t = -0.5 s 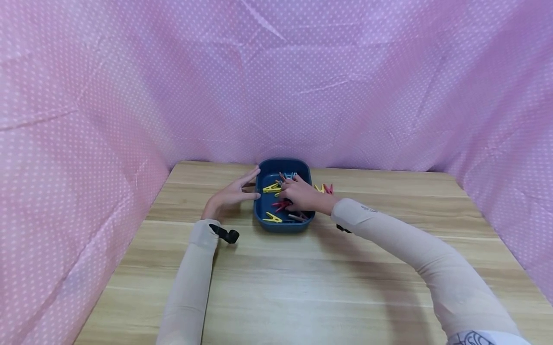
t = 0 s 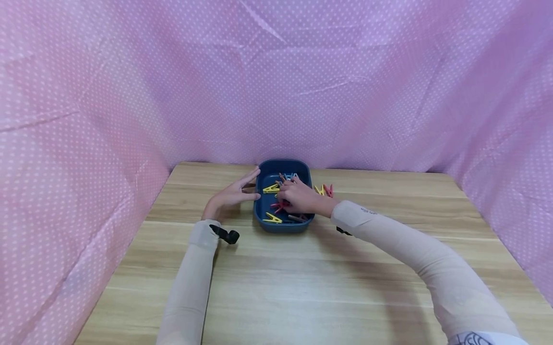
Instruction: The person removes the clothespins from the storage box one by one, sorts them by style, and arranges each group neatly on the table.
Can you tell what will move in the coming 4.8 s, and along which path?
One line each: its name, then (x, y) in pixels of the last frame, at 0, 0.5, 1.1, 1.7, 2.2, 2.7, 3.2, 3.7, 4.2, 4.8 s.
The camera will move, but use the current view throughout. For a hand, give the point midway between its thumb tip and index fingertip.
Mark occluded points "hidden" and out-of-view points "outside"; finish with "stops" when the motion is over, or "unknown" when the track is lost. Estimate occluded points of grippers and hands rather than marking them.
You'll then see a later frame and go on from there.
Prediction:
red clothespin: (280, 206) (279, 199) (293, 189) (316, 185) (336, 191) (345, 192) (341, 193) stops
right hand: (279, 207) (280, 201) (291, 192) (319, 187) (338, 194) (348, 196) (345, 197) (346, 201) (344, 204) (341, 201)

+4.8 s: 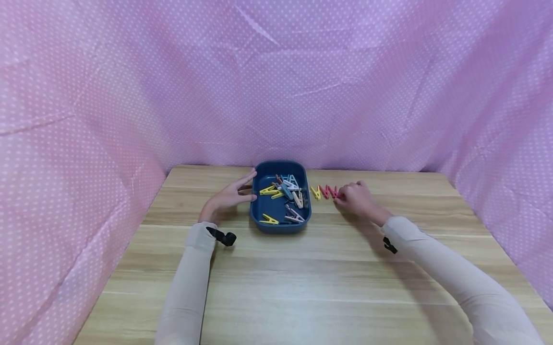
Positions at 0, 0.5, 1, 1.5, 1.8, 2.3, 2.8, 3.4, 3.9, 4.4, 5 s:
yellow clothespin: (270, 219) (270, 219) (270, 219) (270, 219) (270, 219) (270, 219) (268, 220) (267, 217) (268, 216) (273, 211) (292, 197)
right hand: (337, 200) (334, 196) (318, 190) (287, 203) (276, 214) (274, 221) (272, 218) (270, 215) (272, 215) (278, 209) (299, 198)

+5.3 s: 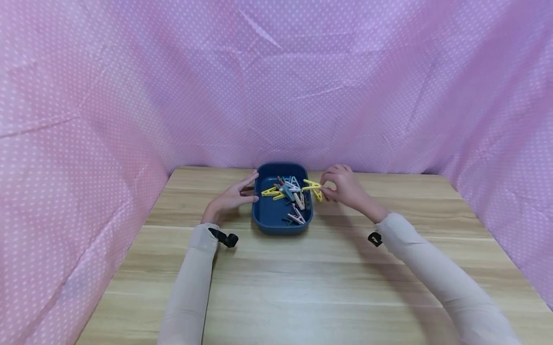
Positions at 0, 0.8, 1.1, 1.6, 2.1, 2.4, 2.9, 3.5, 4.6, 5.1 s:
yellow clothespin: (312, 186) (343, 185) (348, 189) (349, 193) stops
right hand: (320, 189) (351, 189) (356, 193) (354, 198) (351, 204) (350, 205) (347, 203) (330, 193) (276, 200) (275, 201)

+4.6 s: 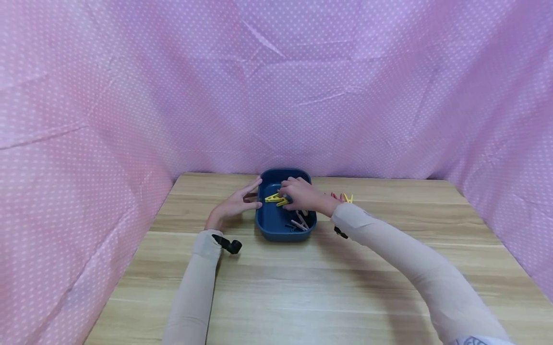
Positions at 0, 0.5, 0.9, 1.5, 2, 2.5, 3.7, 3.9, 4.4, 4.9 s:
yellow clothespin: (282, 202) (282, 202) (281, 201) (278, 204) (276, 203) (276, 204) (312, 185) (319, 185) (340, 187) (354, 191)
right hand: (279, 204) (278, 204) (279, 203) (277, 206) (275, 207) (276, 206) (312, 190) (321, 189) (343, 192) (356, 195)

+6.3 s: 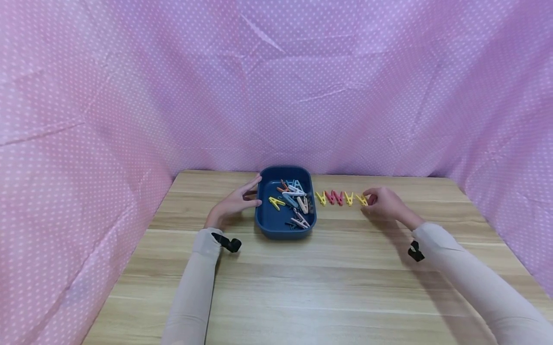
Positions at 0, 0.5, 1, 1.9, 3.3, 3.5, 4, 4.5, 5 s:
right hand: (363, 203) (362, 203) (360, 201) (340, 193) (275, 205) (273, 206) (271, 206) (269, 212) (270, 216)

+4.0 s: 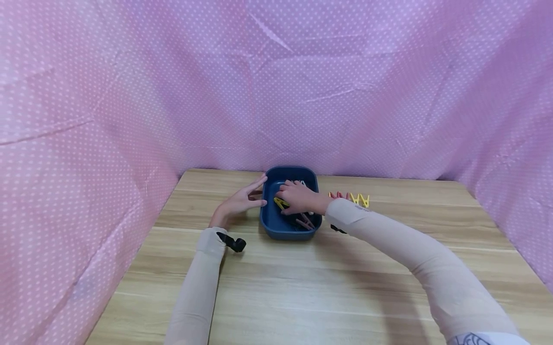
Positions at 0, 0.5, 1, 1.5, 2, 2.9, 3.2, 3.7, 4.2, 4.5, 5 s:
yellow clothespin: (280, 203) (280, 207) (281, 212) (281, 212) (281, 212) (290, 212) (295, 212) (300, 206) (316, 197) (329, 192) (353, 193)
right hand: (276, 206) (274, 212) (275, 216) (275, 217) (275, 217) (288, 214) (292, 214) (298, 208) (315, 198) (332, 194) (358, 195)

